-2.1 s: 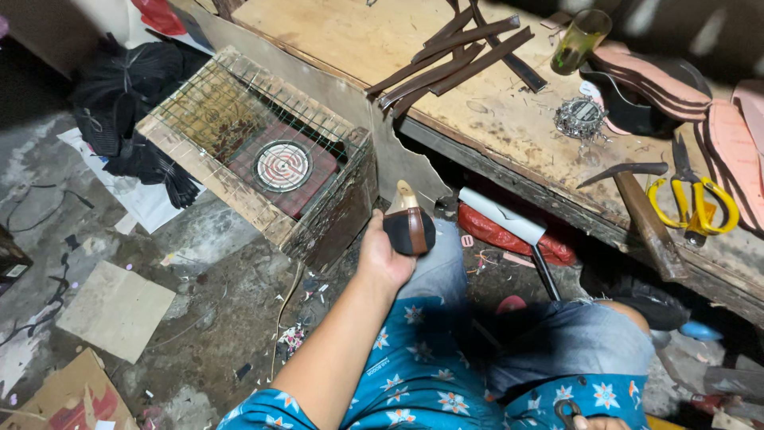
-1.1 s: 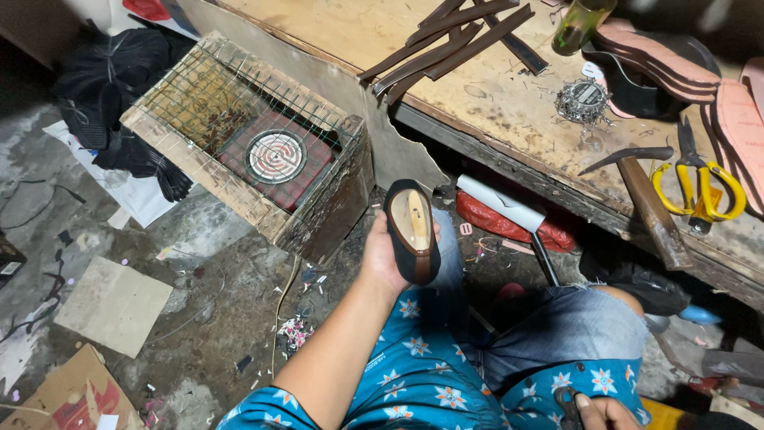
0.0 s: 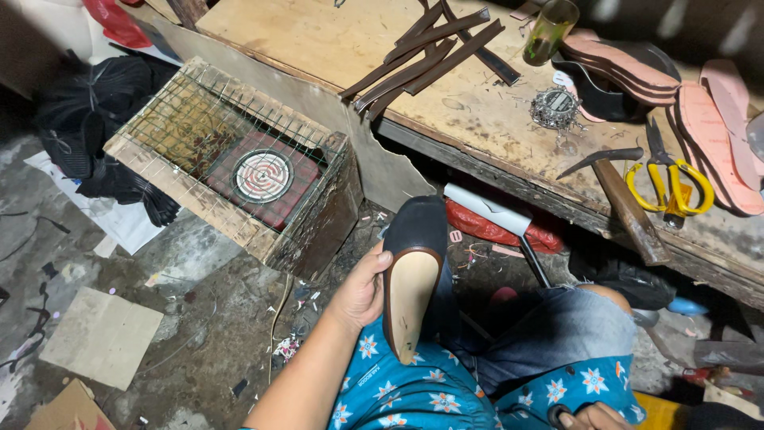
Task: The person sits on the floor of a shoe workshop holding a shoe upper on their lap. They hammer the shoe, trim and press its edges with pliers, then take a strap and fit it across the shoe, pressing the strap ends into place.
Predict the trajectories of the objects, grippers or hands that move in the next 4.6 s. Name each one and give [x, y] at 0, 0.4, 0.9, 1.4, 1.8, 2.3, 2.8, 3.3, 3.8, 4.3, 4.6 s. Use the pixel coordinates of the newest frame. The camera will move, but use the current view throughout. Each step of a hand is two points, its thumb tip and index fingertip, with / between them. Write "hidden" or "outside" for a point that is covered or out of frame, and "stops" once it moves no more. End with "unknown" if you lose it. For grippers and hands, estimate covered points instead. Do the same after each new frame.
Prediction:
black shoe on a wooden last: [413, 272] [492, 287] [509, 283] [501, 285] [498, 294] [486, 273] [491, 274] [501, 284] [506, 288] [492, 261] [505, 287]
wooden-handled hammer: [622, 199] [619, 207] [625, 231] [573, 327] [550, 273] [558, 327] [575, 325] [615, 307] [594, 313] [569, 305] [645, 327]
metal pliers: [561, 417] outside stops
left hand: [389, 252]/[416, 232] [507, 273]/[516, 265] [478, 307]/[486, 259] [471, 304]/[480, 259] [475, 316]/[480, 262] [473, 281]/[473, 268] [474, 282]/[475, 265] [476, 297]/[474, 259] [485, 292]/[472, 263] [492, 245]/[461, 234] [478, 304]/[480, 255]
right hand: [558, 393]/[583, 415] [610, 279]/[641, 262] [595, 278]/[616, 265] [560, 350]/[573, 309] [553, 310]/[554, 270] [556, 339]/[568, 306] [563, 348]/[576, 323] [595, 336]/[602, 327] [584, 337]/[592, 310] [574, 338]/[584, 312] [612, 340]/[644, 316]

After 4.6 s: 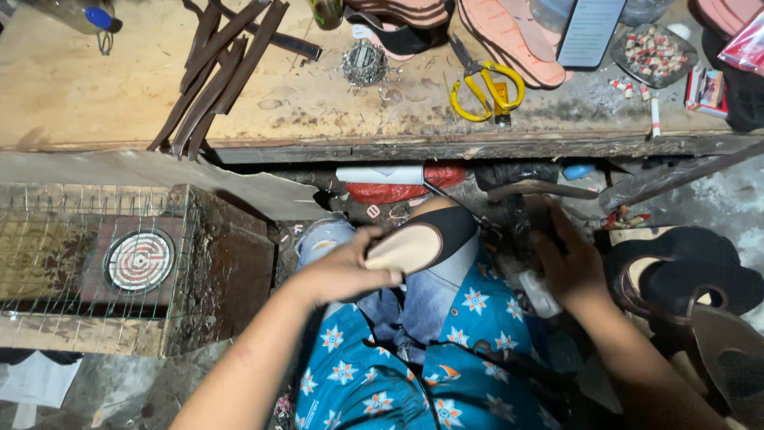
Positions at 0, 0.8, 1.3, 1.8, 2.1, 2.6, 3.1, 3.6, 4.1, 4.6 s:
black shoe on a wooden last: [418, 244] [403, 239] [408, 250] [407, 255] [407, 255] [387, 232] [325, 294] [320, 283] stops
wooden-handled hammer: [540, 215] [470, 246] [458, 247] [491, 225] [520, 239] [508, 211] [425, 122] [444, 135] stops
brown-edged leather strap: [210, 96] [210, 96] [210, 96] [210, 96] [210, 96] [210, 96] [210, 96] [210, 96] [226, 81] [249, 114]
brown-edged leather strap: [201, 131] [201, 131] [201, 131] [201, 131] [201, 131] [201, 131] [201, 131] [201, 131] [240, 120] [276, 110]
left hand: [399, 273]/[384, 226] [367, 276]/[382, 215] [381, 286]/[377, 226] [380, 291]/[379, 234] [377, 289]/[375, 232] [372, 285]/[346, 220] [350, 318]/[305, 285] [264, 209]/[255, 196] [222, 110]/[214, 96] [283, 105]/[282, 110]
right hand: [523, 239]/[538, 205] [476, 272]/[466, 237] [467, 268]/[461, 237] [492, 254]/[492, 217] [518, 249]/[515, 239] [504, 234]/[505, 201] [452, 153]/[448, 117] [392, 220]/[384, 199] [410, 300]/[403, 282] [351, 198]/[356, 179]

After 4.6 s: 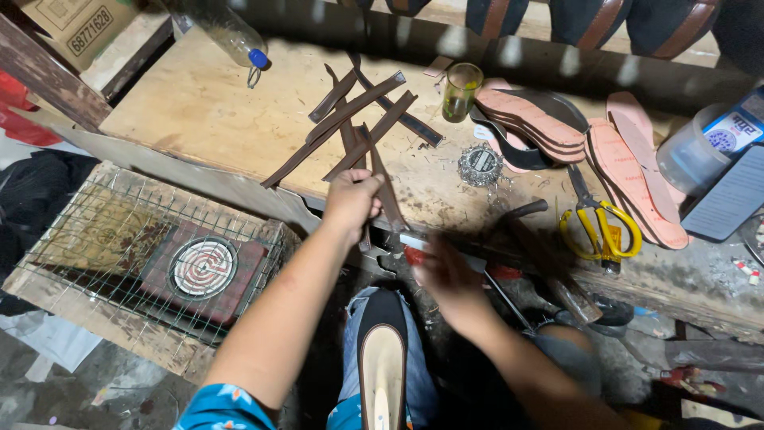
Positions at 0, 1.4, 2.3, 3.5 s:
black shoe on a wooden last: [382, 358] [382, 358] [382, 358] [403, 384]
brown-edged leather strap: [355, 173] [389, 298] [438, 333] [394, 384]
left hand: [384, 170]/[381, 174] [372, 276]/[381, 276] [421, 386]/[427, 387] [360, 380]/[366, 378]
right hand: [419, 274]/[427, 254] [463, 339]/[448, 343] [452, 309]/[448, 306] [439, 391]/[425, 389]

